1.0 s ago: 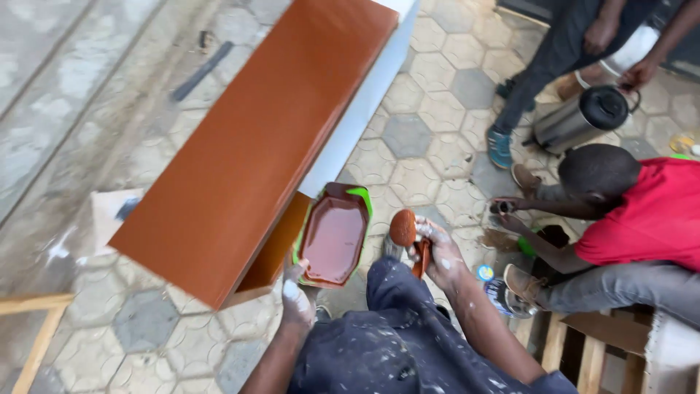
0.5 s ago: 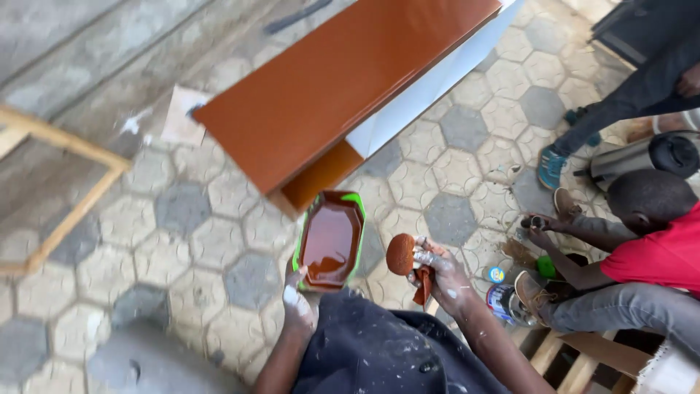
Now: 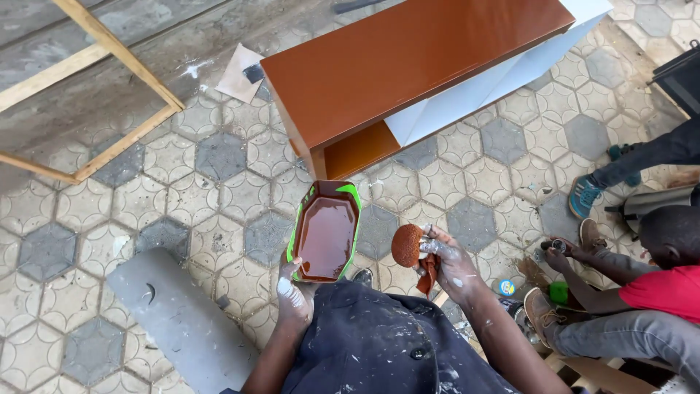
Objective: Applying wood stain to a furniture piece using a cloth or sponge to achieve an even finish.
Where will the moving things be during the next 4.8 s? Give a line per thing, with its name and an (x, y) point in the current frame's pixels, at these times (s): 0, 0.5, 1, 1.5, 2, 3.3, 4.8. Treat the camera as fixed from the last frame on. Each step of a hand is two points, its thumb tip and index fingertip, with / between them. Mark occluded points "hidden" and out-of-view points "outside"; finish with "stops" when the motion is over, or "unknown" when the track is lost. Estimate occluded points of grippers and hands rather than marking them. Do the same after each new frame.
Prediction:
green plastic stain container: (325, 232) (229, 209) (155, 136) (109, 29) outside (103, 5) (189, 75)
brown-stained cloth sponge pad: (409, 247) (324, 217) (256, 172) (133, 54) (95, 25) (81, 17) (170, 97)
left hand: (301, 261)/(299, 240) (198, 238)/(206, 218) (124, 146)/(142, 130) (97, 27)/(120, 21) outside outside/(126, 7) (185, 56)/(213, 75)
right hand: (422, 240)/(418, 234) (334, 217)/(335, 209) (263, 172)/(269, 165) (130, 55)/(146, 50) (91, 24)/(106, 30) (84, 10)/(87, 18) (170, 103)/(184, 106)

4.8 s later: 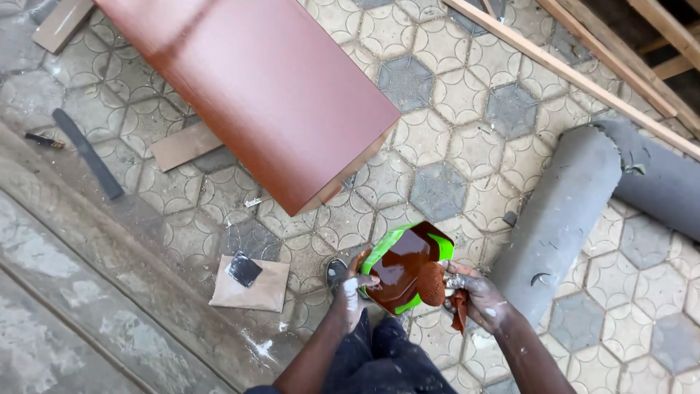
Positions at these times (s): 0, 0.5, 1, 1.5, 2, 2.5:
green plastic stain container: (405, 266) (418, 247) (415, 219) (415, 204) (408, 206) (408, 206)
brown-stained cloth sponge pad: (432, 285) (430, 263) (431, 229) (435, 222) (414, 190) (389, 117)
left hand: (377, 282)/(372, 251) (399, 266)/(390, 242) (402, 235)/(392, 219) (404, 218)/(395, 209) (372, 241)/(375, 248) (374, 203)/(378, 202)
right hand: (447, 277)/(432, 268) (440, 260)/(433, 251) (437, 232)/(437, 226) (437, 222)/(437, 221) (423, 192)/(419, 190) (392, 117)/(396, 110)

